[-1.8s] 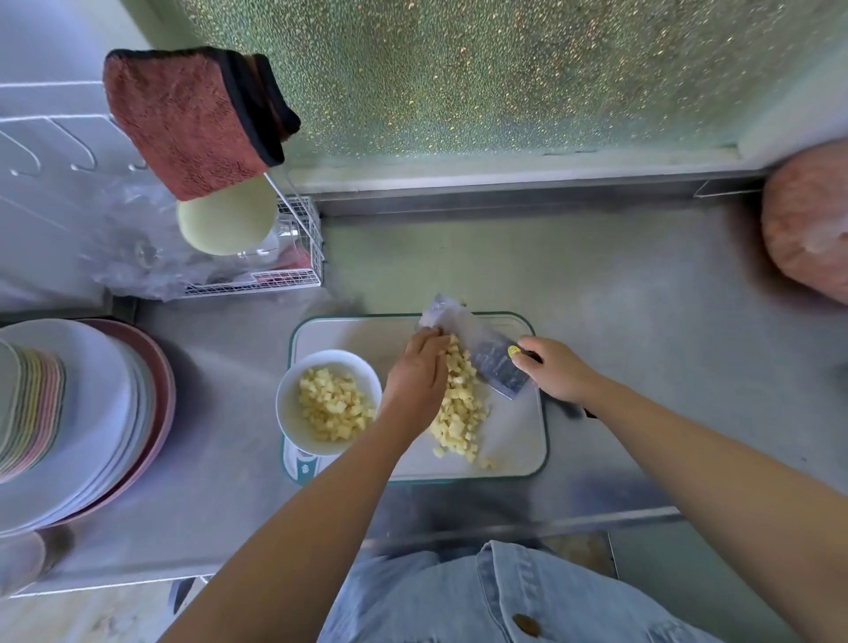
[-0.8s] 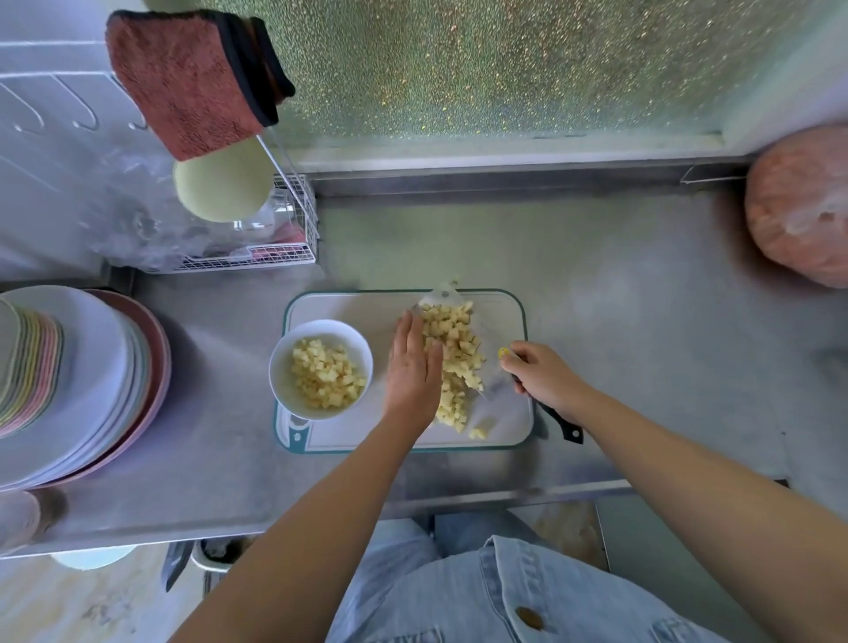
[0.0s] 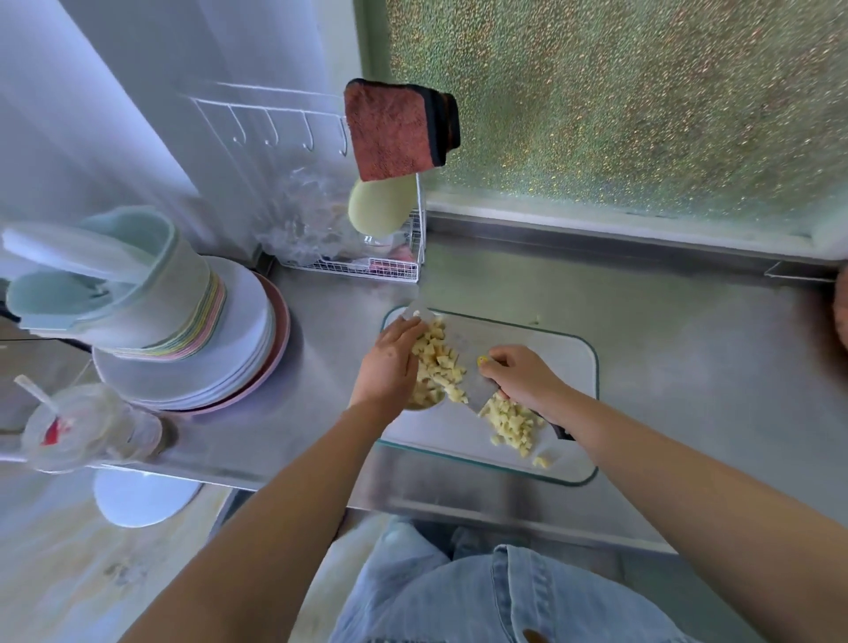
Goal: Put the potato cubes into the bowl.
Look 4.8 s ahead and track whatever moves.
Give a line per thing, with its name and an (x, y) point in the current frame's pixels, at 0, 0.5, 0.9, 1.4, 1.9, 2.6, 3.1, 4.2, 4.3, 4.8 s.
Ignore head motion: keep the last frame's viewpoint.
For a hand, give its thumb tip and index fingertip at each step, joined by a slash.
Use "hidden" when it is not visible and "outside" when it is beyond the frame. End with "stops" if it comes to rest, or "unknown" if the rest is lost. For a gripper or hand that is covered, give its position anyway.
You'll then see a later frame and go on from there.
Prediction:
cleaver with black handle: (474, 378) (473, 376) (472, 376) (467, 366) (465, 355) (464, 341) (468, 341) (514, 358) (528, 370) (586, 420)
pile of potato cubes: (439, 361) (448, 365) (446, 369) (445, 363) (450, 364) (502, 409) stops
left hand: (406, 353)/(421, 326) (420, 353)/(429, 317) (418, 348)/(431, 317) (414, 357)/(437, 321) (420, 361)/(443, 329) (410, 371)/(432, 331) (428, 379)/(443, 336) (448, 380)/(460, 371) (479, 390)/(491, 386) (493, 409)/(476, 369)
right hand: (487, 367)/(496, 377) (485, 363)/(497, 371) (485, 365)/(497, 372) (481, 354)/(495, 364) (479, 346)/(496, 358) (482, 340)/(492, 357) (482, 340)/(495, 356) (537, 358)/(549, 376) (553, 369)/(564, 389) (609, 426)/(613, 445)

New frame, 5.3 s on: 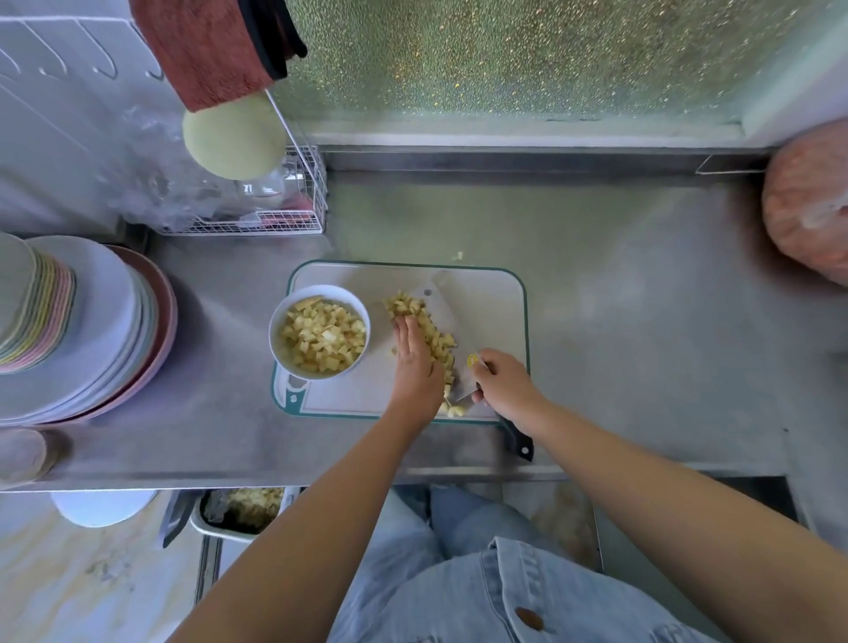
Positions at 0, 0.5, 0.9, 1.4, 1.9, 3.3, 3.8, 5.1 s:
cleaver with black handle: (461, 363) (449, 341) (379, 328) (388, 319) (389, 323) (372, 310) (382, 318) (521, 391)
pile of potato cubes: (432, 342) (418, 329) (357, 325) (368, 317) (361, 320) (422, 380) stops
left hand: (425, 364)/(406, 317) (378, 321)/(380, 286) (316, 317)/(321, 282) (297, 331)/(307, 305) (319, 323)/(325, 290) (332, 342)/(336, 296) (327, 341)/(322, 297) (406, 404)/(394, 359)
right hand: (477, 362)/(483, 377) (464, 327)/(468, 347) (396, 316)/(397, 326) (403, 308)/(409, 320) (404, 310)/(410, 324) (389, 303)/(394, 323) (406, 313)/(419, 329) (542, 405)/(536, 420)

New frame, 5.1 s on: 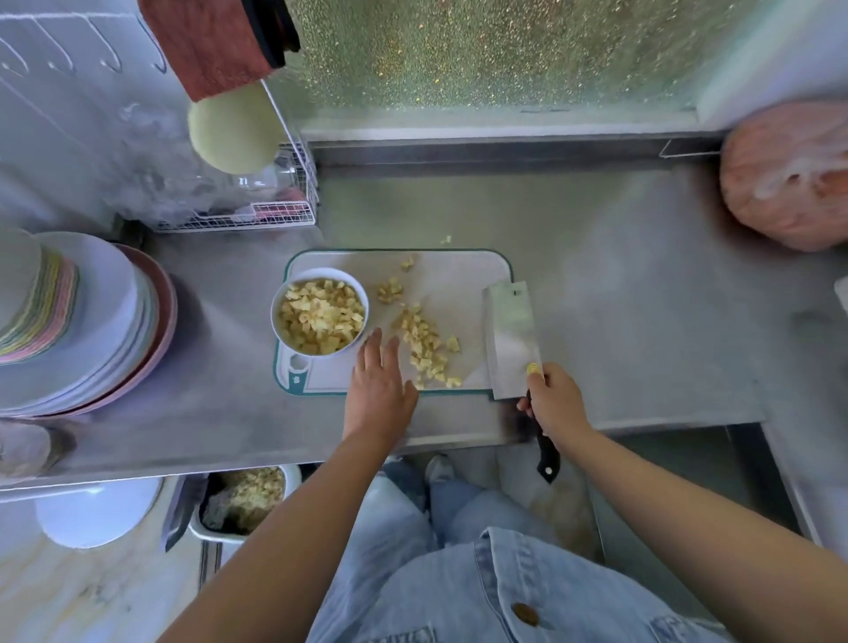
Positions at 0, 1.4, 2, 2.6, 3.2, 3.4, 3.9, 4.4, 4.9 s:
cleaver with black handle: (515, 361) (466, 352) (470, 345) (418, 309) (368, 314) (368, 322) (355, 301) (355, 285) (361, 306)
pile of potato cubes: (424, 345) (422, 330) (451, 306) (391, 276) (323, 302) (331, 319) (268, 306) stops
left hand: (408, 378)/(393, 338) (414, 353)/(394, 332) (465, 312)/(433, 286) (392, 281)/(386, 261) (303, 295)/(306, 284) (337, 293)/(340, 272) (340, 309)/(348, 279) (345, 327)/(352, 297) (352, 304)/(342, 260)
right hand: (535, 371)/(531, 386) (481, 361)/(478, 367) (469, 352)/(468, 364) (430, 308)/(427, 319) (386, 302)/(389, 312) (382, 309)/(382, 319) (372, 295)/(375, 307) (371, 282)/(369, 296) (372, 304)/(375, 318)

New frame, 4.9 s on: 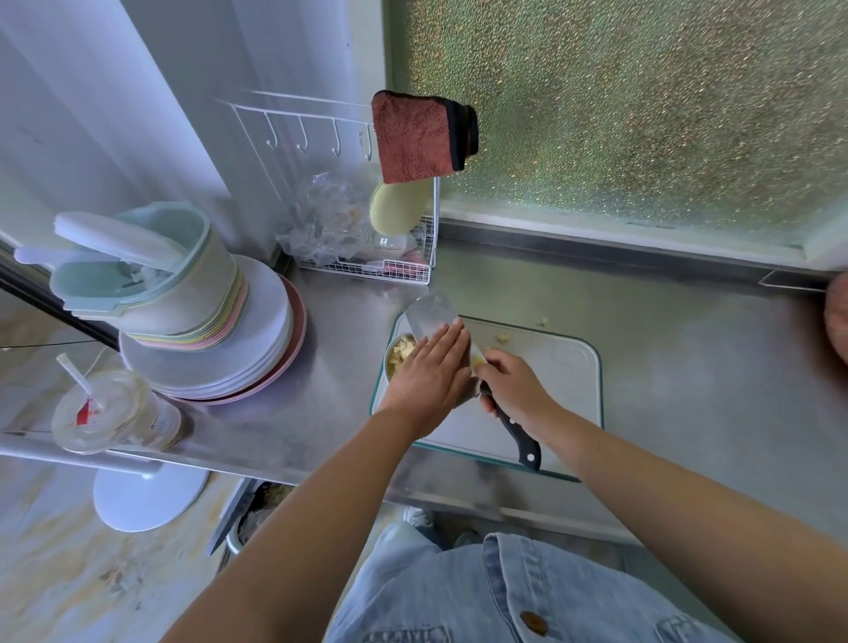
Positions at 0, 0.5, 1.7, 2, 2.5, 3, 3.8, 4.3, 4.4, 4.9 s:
cleaver with black handle: (472, 366) (475, 368) (476, 379) (476, 383) (502, 377) (497, 389) (474, 380) (567, 368) (562, 369) (528, 361)
small white bowl: (417, 365) (417, 365) (417, 365) (417, 365) (417, 365) (407, 366) (326, 371) stops
pile of potato cubes: (403, 353) (403, 353) (403, 353) (403, 353) (403, 353) (412, 368) (332, 367) stops
left hand: (466, 363)/(462, 323) (443, 356)/(441, 353) (371, 332)/(403, 333) (367, 332)/(401, 337) (381, 364)/(377, 376) (389, 399)/(395, 399) (354, 403)/(366, 418) (443, 390)/(417, 351) (444, 396)/(414, 351) (451, 403)/(418, 355)
right hand: (480, 366)/(483, 380) (496, 369)/(504, 384) (501, 375)/(512, 391) (498, 379)/(512, 397) (524, 377)/(529, 395) (511, 391)/(517, 402) (498, 380)/(502, 392) (588, 371)/(596, 389) (583, 370)/(593, 386) (548, 362)/(563, 373)

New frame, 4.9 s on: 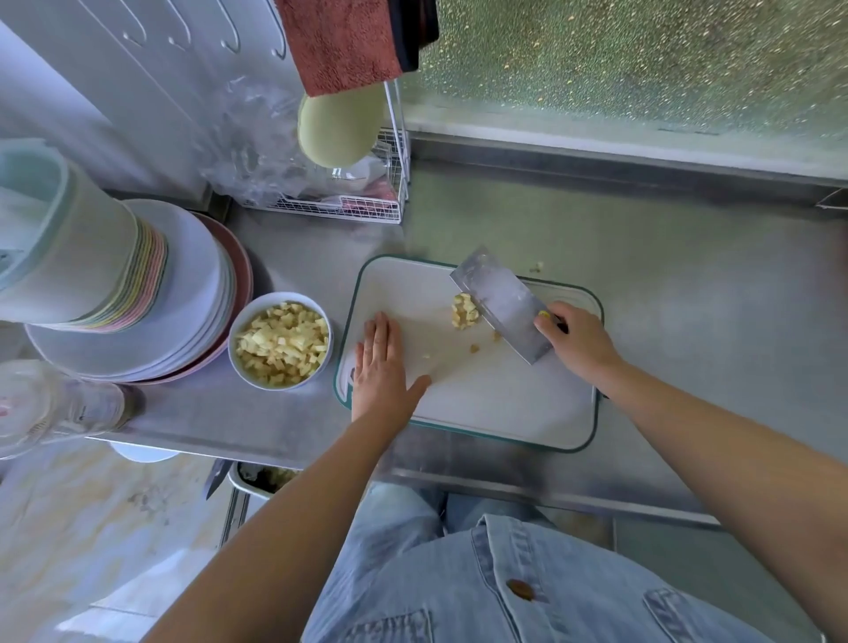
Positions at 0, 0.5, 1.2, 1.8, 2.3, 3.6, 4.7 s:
cleaver with black handle: (517, 318) (496, 342) (481, 361) (417, 343) (352, 338) (362, 352) (365, 346)
left hand: (426, 370)/(387, 316) (430, 363)/(394, 316) (462, 328)/(438, 290) (352, 366)/(355, 327) (293, 380)/(290, 337) (303, 348)/(297, 301) (327, 369)/(312, 321)
right hand: (540, 319)/(556, 334) (521, 350)/(544, 365) (492, 360)/(497, 378) (426, 350)/(438, 370) (346, 341)/(355, 358) (351, 357)/(368, 376) (364, 351)/(373, 369)

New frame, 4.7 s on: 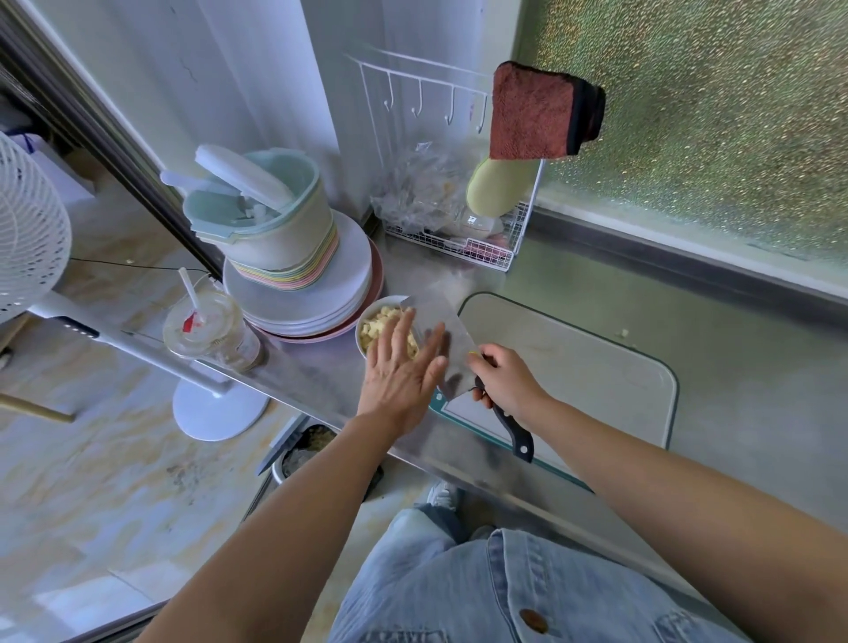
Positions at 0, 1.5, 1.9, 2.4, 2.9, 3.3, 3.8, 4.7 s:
cleaver with black handle: (457, 361) (706, 456) (714, 461) stops
white cutting board with green rim: (556, 387) (539, 411) (536, 424) stops
left hand: (444, 354)/(438, 318) (556, 475)/(564, 409) (557, 435)/(550, 406) (557, 355)/(545, 359) (553, 349)/(543, 357) (554, 348)/(544, 356) (591, 396)/(585, 392) (584, 416)/(581, 418)
right hand: (471, 354)/(478, 367) (667, 466)/(721, 438) (600, 449)/(599, 419) (633, 353)/(642, 344) (623, 333)/(628, 321) (619, 340)/(617, 336) (645, 358)/(652, 354) (630, 418)/(627, 416)

